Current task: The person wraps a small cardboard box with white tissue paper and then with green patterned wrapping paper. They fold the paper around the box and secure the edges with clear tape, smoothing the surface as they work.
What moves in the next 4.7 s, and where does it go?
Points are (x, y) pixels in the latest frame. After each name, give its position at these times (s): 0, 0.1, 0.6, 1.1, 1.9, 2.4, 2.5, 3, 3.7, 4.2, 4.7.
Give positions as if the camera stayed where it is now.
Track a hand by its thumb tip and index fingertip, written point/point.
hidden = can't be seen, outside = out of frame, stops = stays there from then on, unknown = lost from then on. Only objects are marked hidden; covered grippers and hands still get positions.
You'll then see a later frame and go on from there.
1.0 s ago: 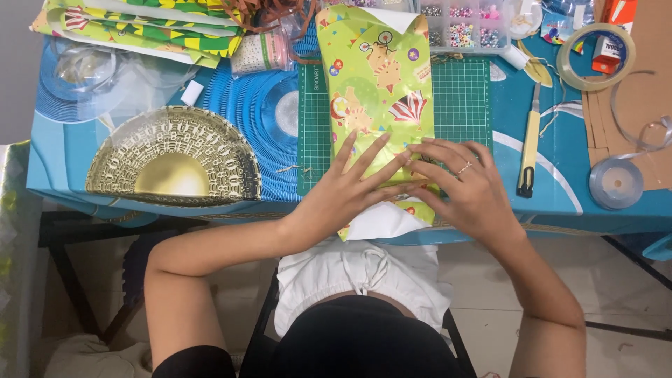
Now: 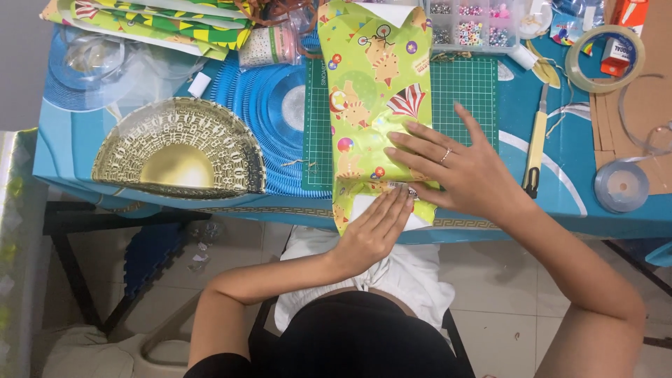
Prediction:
left hand: (397, 217)/(412, 200) (396, 217)/(413, 201) (398, 227)/(412, 215) (314, 213)/(337, 228) (353, 195)/(359, 187) (361, 183)/(373, 166) (362, 182)/(375, 165) (361, 187)/(376, 169) (370, 181)/(367, 181) (365, 219)/(372, 181) (374, 191)/(374, 186)
right hand: (403, 182)/(386, 150) (400, 185)/(382, 145) (397, 191)/(373, 142) (396, 193)/(371, 144) (392, 193)/(369, 145) (378, 215)/(367, 217) (369, 206)/(360, 211) (381, 190)/(372, 194) (431, 195)/(405, 200) (408, 215)/(398, 212) (416, 207)/(421, 197)

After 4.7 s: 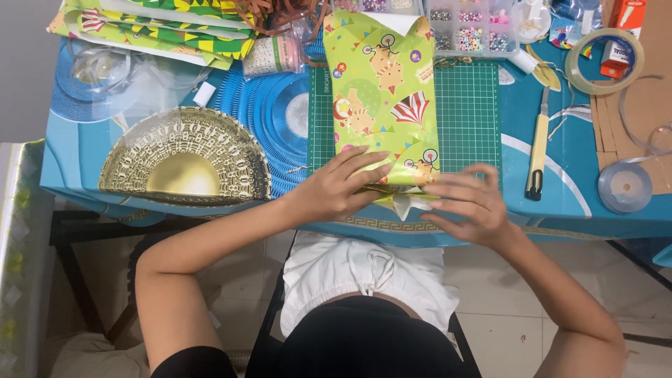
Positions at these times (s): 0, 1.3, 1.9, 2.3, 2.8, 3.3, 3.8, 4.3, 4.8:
left hand: (382, 197)/(382, 192) (397, 195)/(385, 193) (382, 190)/(402, 198) (383, 198)/(388, 192) (377, 192)/(382, 187) (379, 185)/(389, 186) (378, 191)/(386, 162) (378, 206)/(387, 165) (376, 183)/(386, 165)
right hand: (424, 212)/(429, 202) (397, 199)/(396, 194) (400, 187)/(398, 192) (394, 208)/(391, 200) (394, 210)/(389, 212) (393, 208)/(388, 211) (396, 204)/(387, 207) (401, 186)/(393, 188) (392, 196)/(390, 184)

